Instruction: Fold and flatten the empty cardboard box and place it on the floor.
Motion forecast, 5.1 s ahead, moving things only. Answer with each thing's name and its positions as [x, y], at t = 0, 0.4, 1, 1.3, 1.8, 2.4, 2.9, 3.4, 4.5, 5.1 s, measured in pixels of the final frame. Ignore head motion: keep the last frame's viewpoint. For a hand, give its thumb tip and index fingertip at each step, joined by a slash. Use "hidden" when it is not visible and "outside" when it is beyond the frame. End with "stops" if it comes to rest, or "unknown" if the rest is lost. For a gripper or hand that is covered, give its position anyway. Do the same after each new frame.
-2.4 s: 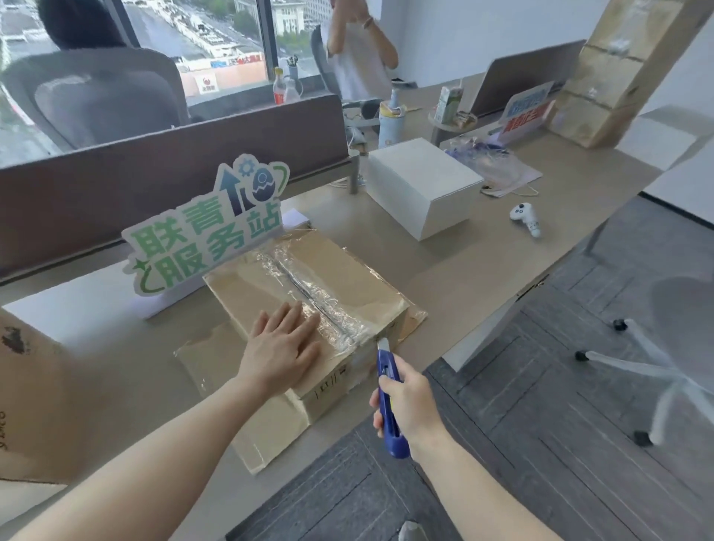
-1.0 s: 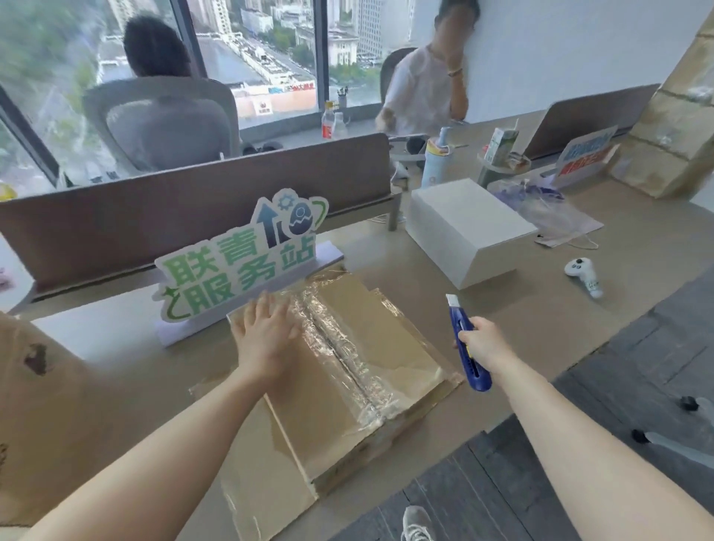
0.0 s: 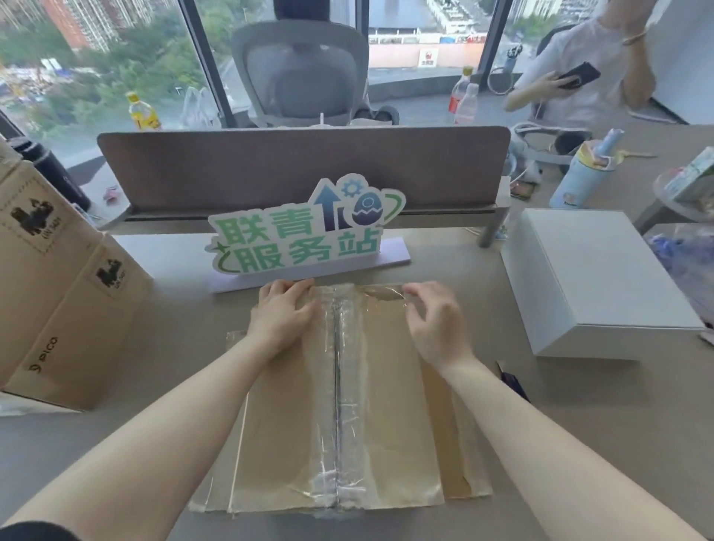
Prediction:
empty brown cardboard box with loose flaps: [338, 396] [343, 398] [345, 396] [343, 393] [344, 394] [344, 392] [345, 405] [343, 414] [359, 415] [326, 419]
left hand: [313, 297]/[309, 279] [306, 295]/[312, 284] [302, 282]/[308, 289] [305, 279]/[311, 284] [310, 272]/[308, 287] [302, 279]/[299, 286] [341, 289]/[309, 296] [344, 299]/[312, 300] [318, 274]/[294, 282] [228, 359]/[210, 334]
right hand: [417, 307]/[409, 291] [346, 297]/[347, 289] [351, 290]/[348, 289] [351, 280]/[349, 284] [332, 279]/[355, 286] [354, 276]/[371, 283] [344, 295]/[357, 276] [347, 335]/[387, 283] [443, 302]/[449, 271] [397, 371]/[424, 352]

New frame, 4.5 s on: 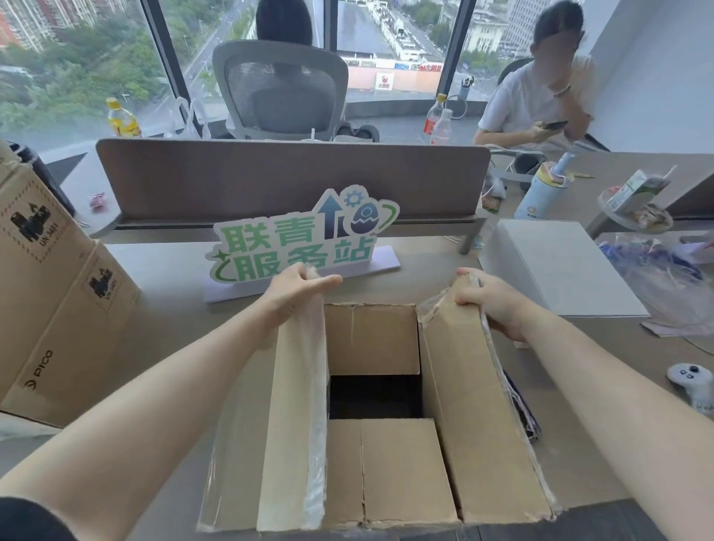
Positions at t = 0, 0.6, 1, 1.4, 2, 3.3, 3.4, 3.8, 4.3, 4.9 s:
empty brown cardboard box with loose flaps: [379, 407] [342, 420] [346, 419] [350, 416] [348, 396] [342, 424] [345, 431] [381, 496] [357, 441] [359, 481]
left hand: [341, 276]/[314, 285] [253, 361]/[227, 339] [275, 381]/[270, 346] [293, 389]/[307, 312] [289, 287]/[280, 282] [310, 436]/[302, 424] [313, 437]/[300, 440] outside outside outside
right hand: [452, 299]/[452, 272] [411, 364]/[430, 347] [409, 371]/[417, 352] [396, 369]/[385, 308] [395, 287]/[403, 261] [382, 442]/[395, 420] [389, 442]/[405, 429] outside [426, 537]/[427, 519] outside/[474, 538]

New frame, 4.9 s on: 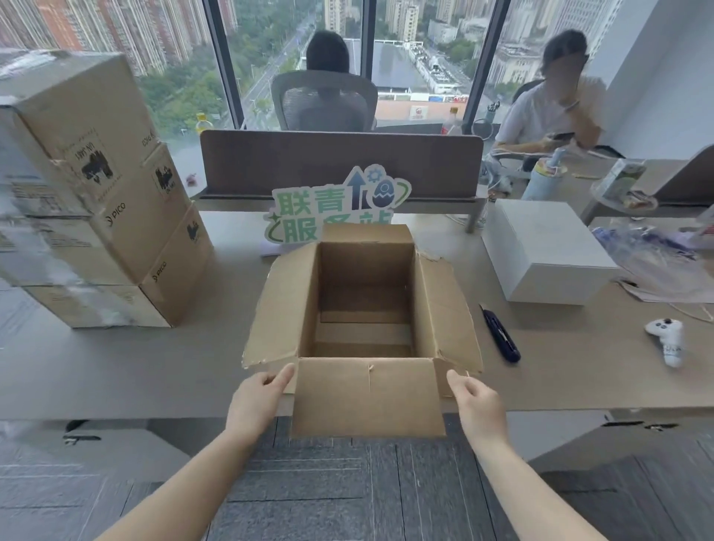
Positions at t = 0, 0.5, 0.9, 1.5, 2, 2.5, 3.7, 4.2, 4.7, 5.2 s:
empty brown cardboard box with loose flaps: [366, 329] [369, 322] [368, 313] [360, 245] [308, 299] [379, 222] [310, 319] [252, 324] [301, 330] [323, 330]
left hand: [290, 365]/[285, 388] [311, 329]/[318, 347] [301, 310]/[311, 321] [279, 250]/[298, 252] [192, 269]/[243, 279] [230, 179]/[305, 202] [227, 323]/[229, 317] [165, 329]/[178, 319] [218, 336]/[226, 321] [249, 341]/[245, 325]
right hand: [451, 372]/[445, 378] [441, 334]/[437, 347] [444, 317]/[443, 319] [427, 186]/[406, 171] [354, 245]/[377, 255] [435, 123]/[433, 138] [369, 323]/[380, 313] [337, 337]/[328, 354] [379, 340]/[382, 337] [389, 346]/[412, 343]

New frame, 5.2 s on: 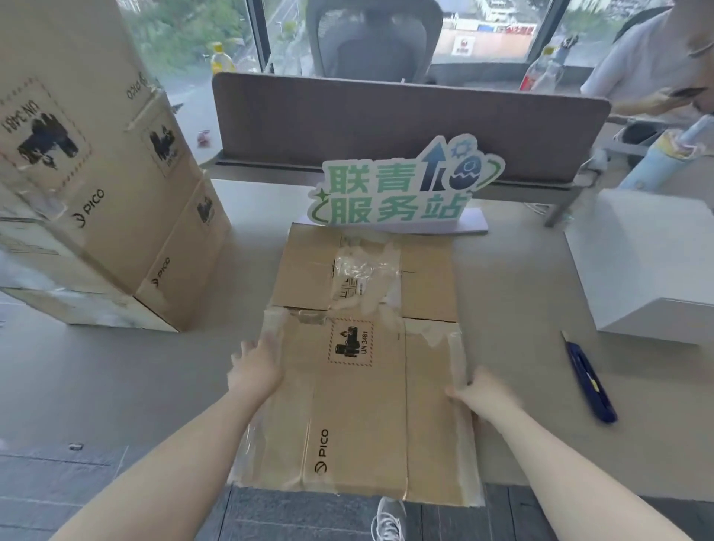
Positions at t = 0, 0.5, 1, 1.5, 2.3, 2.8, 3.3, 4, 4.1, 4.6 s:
empty brown cardboard box with loose flaps: [363, 357] [364, 346] [363, 346] [362, 351] [365, 353] [361, 360] [357, 364] outside outside outside
left hand: [272, 366]/[267, 340] [347, 300]/[345, 274] [352, 300]/[346, 273] [358, 349]/[351, 320] [294, 305]/[270, 286] [292, 301]/[278, 305] [275, 306]/[265, 310] outside outside outside
right hand: [446, 388]/[473, 381] [381, 300]/[391, 280] [371, 303]/[388, 279] [372, 355]/[388, 331] [438, 326]/[465, 320] [432, 310]/[450, 325] [439, 309]/[449, 318] [309, 348]/[313, 346] [220, 395]/[228, 383] outside

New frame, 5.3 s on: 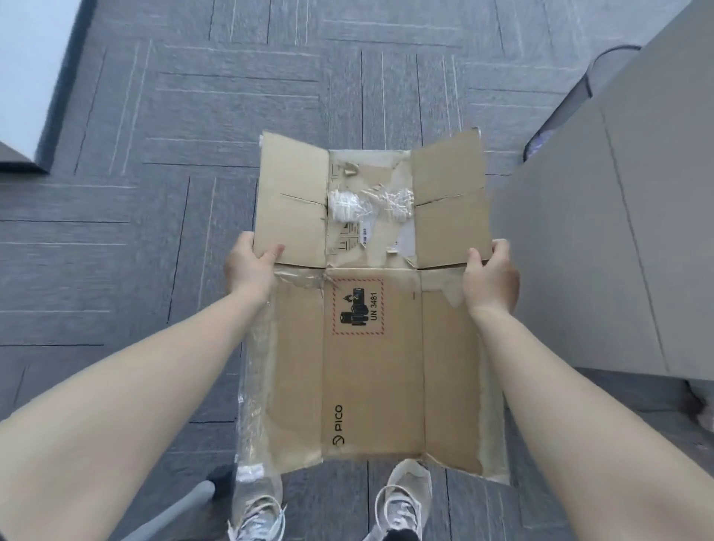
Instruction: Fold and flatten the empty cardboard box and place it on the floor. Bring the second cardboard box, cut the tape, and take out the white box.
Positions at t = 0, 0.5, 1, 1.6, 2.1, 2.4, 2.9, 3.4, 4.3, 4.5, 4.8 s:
empty brown cardboard box with loose flaps: [374, 307] [375, 308] [369, 308] [382, 246] stops
left hand: [279, 244]/[266, 250] [308, 265]/[300, 269] [311, 280]/[287, 267] [376, 145]/[379, 160] unknown
right hand: [479, 251]/[491, 248] [435, 272]/[444, 271] [412, 288]/[441, 271] [468, 206]/[472, 170] unknown

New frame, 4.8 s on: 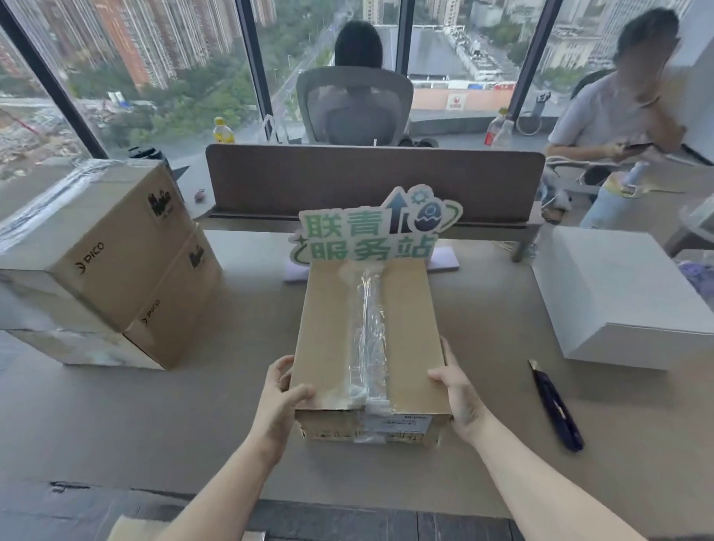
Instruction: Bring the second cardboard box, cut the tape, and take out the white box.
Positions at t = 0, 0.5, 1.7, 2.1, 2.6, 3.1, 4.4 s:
blue utility knife: [556, 408] [558, 397] [396, 233] [370, 220] [382, 214] [405, 217] [346, 275]
left hand: [313, 394]/[303, 360] [340, 318]/[332, 293] [345, 270]/[340, 254] [345, 263]/[350, 266] [347, 264]/[348, 265] [348, 265]/[349, 265] [348, 301]/[342, 273]
right hand: [430, 373]/[423, 337] [522, 393]/[532, 376] [406, 256]/[400, 249] [389, 248]/[379, 245] [391, 249]/[378, 248] [412, 251]/[397, 251] [371, 280]/[365, 295]

